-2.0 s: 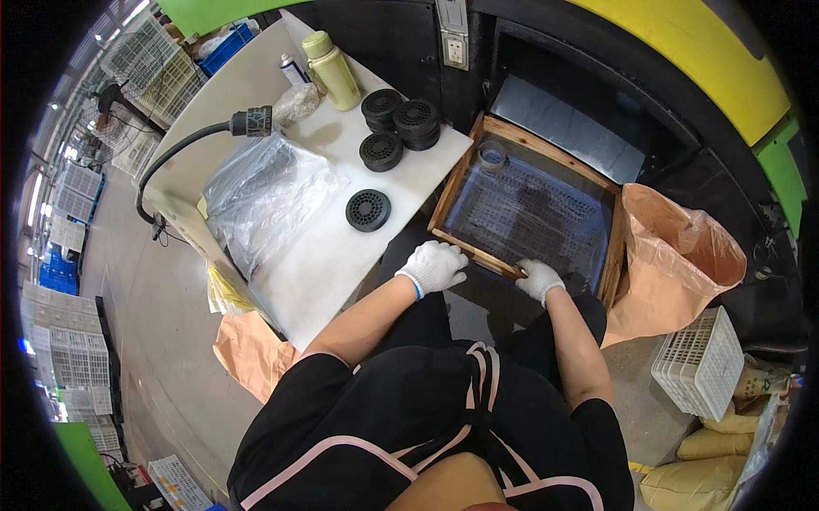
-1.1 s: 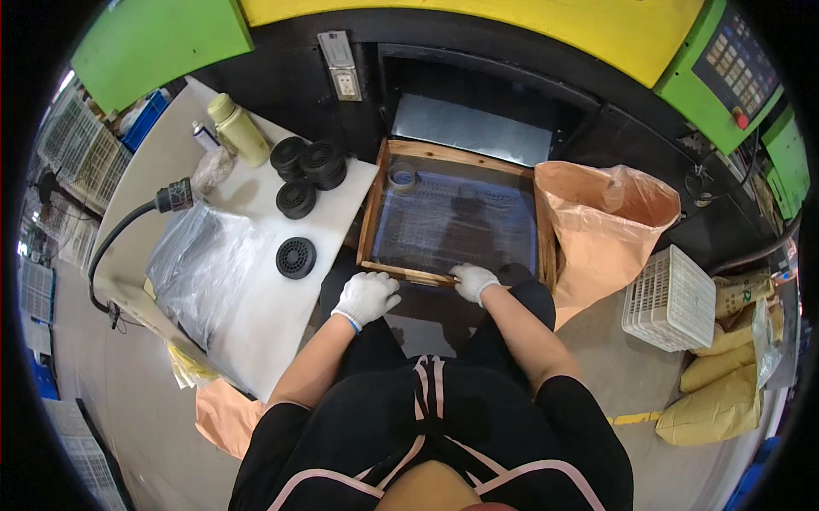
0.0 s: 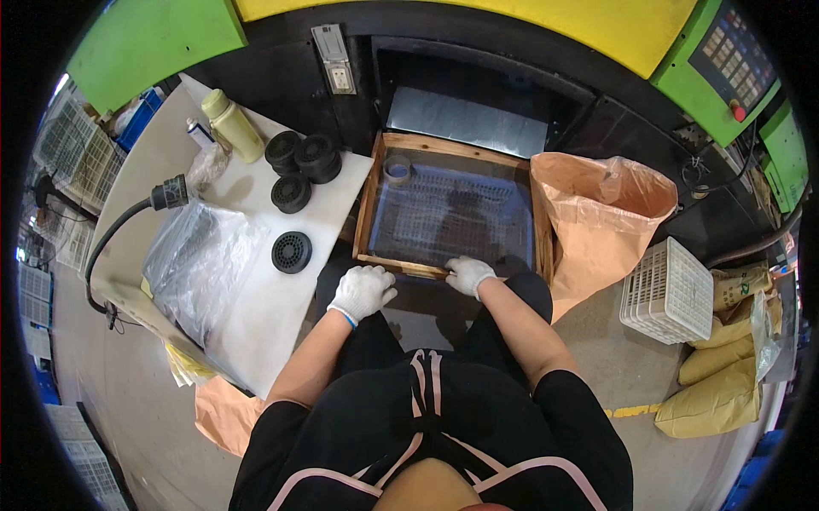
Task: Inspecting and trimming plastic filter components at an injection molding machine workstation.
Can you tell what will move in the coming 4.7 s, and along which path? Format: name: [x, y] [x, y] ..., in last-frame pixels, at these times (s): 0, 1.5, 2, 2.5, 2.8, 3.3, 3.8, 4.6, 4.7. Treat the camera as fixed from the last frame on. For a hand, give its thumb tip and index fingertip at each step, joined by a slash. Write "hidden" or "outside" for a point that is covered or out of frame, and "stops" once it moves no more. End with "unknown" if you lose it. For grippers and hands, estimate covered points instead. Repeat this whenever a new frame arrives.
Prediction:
black round perforated plastic filter: hidden hidden [493, 249] [493, 249] [491, 248] [453, 236] [414, 250] [402, 258] [404, 258]
left hand: [394, 292]/[387, 283] [396, 291]/[392, 280] [396, 291]/[391, 280] [396, 288]/[390, 279] [398, 288]/[392, 278] [397, 280]/[397, 270] [394, 262]/[403, 254] [381, 274]/[393, 261] [382, 275]/[394, 262]
right hand: [449, 278]/[449, 266] [468, 256]/[476, 239] [468, 269]/[468, 264] [520, 197]/[526, 191] [482, 247]/[493, 232] [464, 240]/[470, 233] [451, 224]/[437, 239] [444, 234]/[426, 243] [445, 233]/[428, 244]

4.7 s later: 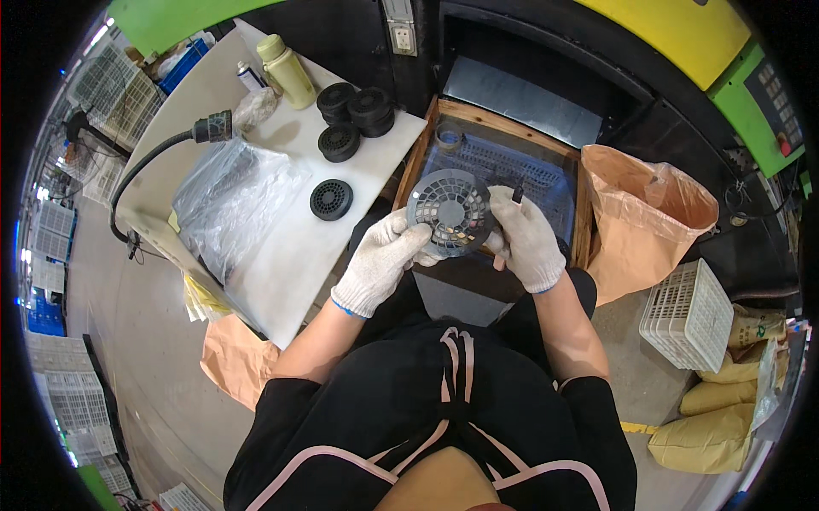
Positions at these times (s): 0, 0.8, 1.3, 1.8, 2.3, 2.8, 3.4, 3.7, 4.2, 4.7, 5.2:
black round perforated plastic filter: [452, 212] [448, 220] [428, 211] [397, 189] [396, 193] [395, 190] [409, 194] [446, 217] [440, 264] [428, 281] [425, 206]
small pink-handled trimming knife: [514, 211] [500, 232] [488, 208] [457, 220] [450, 222] [448, 222] [494, 220] [499, 214] [468, 224] [454, 238] [505, 244]
left hand: [427, 228]/[439, 217] [406, 232]/[428, 209] [419, 216]/[430, 206] [396, 199]/[404, 193] [399, 204]/[405, 198] [393, 199]/[404, 191] [402, 202]/[413, 191] [441, 229]/[444, 211] [441, 239]/[441, 232] [438, 242]/[442, 242] [400, 186]/[408, 185]
right hand: [496, 195]/[476, 205] [483, 204]/[472, 223] [461, 205]/[460, 207] [463, 231]/[462, 208] [456, 230]/[457, 210] [448, 233]/[453, 213] [469, 210]/[459, 222] [489, 200]/[483, 188] [474, 222]/[469, 218] [458, 236]/[461, 237] [501, 202]/[473, 235]

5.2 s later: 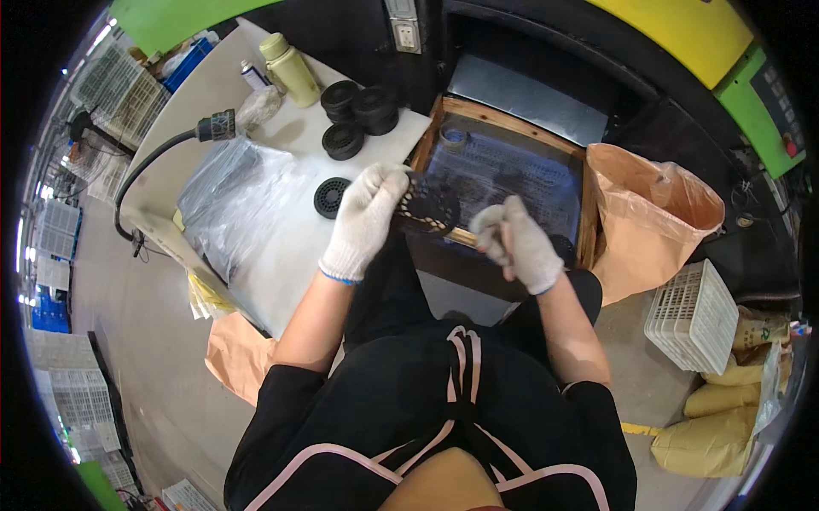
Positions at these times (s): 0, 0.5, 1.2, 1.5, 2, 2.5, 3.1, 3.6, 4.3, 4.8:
black round perforated plastic filter: [424, 204] [436, 255] [442, 214] [449, 251] [440, 236] [333, 191] stops
black round perforated plastic filter: [561, 250] [561, 250] [561, 250] [561, 250] [561, 250] [561, 250] [554, 232] [536, 180] [541, 187] [497, 183]
small pink-handled trimming knife: [507, 243] [476, 227] [489, 207] [479, 231] [462, 255] [479, 305] [527, 241] [564, 186] [562, 205] [549, 206]
left hand: [400, 184]/[408, 184] [428, 189]/[435, 208] [418, 191]/[428, 191] [422, 193]/[442, 207] [406, 181]/[430, 196] [337, 182]/[330, 176] [382, 209]/[381, 197] [493, 195]/[497, 184] [469, 162]/[486, 153] [445, 185]/[459, 173]
right hand: [503, 200]/[475, 234] [447, 220]/[436, 237] [464, 200]/[462, 210] [454, 221]/[446, 226] [467, 193]/[434, 212] [467, 282]/[459, 288] [549, 261]/[549, 233] [549, 181]/[546, 189] [542, 187]/[532, 202] [538, 183]/[514, 194]

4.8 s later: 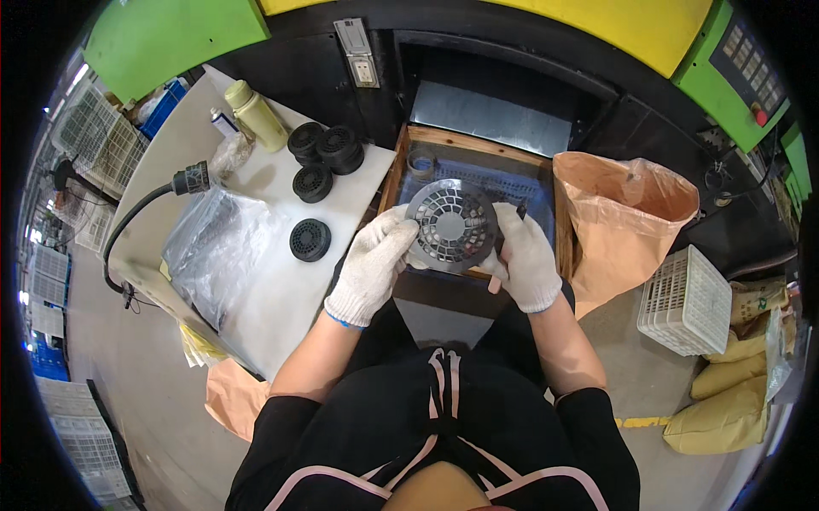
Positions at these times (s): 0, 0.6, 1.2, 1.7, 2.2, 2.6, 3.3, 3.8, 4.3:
black round perforated plastic filter: [450, 225] [442, 237] [446, 233] [439, 230] [424, 257] [420, 246] [411, 295] [396, 285] [397, 280]
small pink-handled trimming knife: [513, 231] [510, 231] [513, 230] [509, 237] [470, 238] [465, 232] [442, 257] [423, 268] [425, 262]
left hand: [410, 224]/[424, 209] [392, 221]/[419, 207] [400, 234]/[422, 217] [409, 244]/[419, 226] [416, 237]/[418, 226] [401, 227]/[412, 229] [383, 233]/[400, 248] [358, 231]/[386, 246] [370, 237]/[387, 245]
right hand: [500, 211]/[478, 224] [482, 221]/[472, 226] [486, 220]/[477, 225] [477, 232]/[468, 230] [443, 239]/[444, 231] [435, 231]/[431, 241] [418, 252]/[407, 273] [406, 244]/[394, 266] [409, 238]/[391, 263]

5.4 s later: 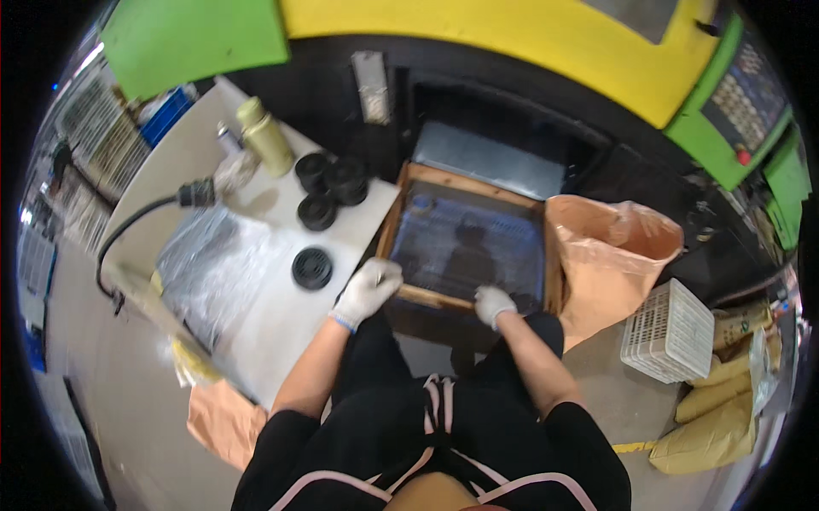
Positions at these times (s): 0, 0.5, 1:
left hand: [396, 280]/[394, 274] [406, 306]/[398, 302] [407, 307]/[398, 304]

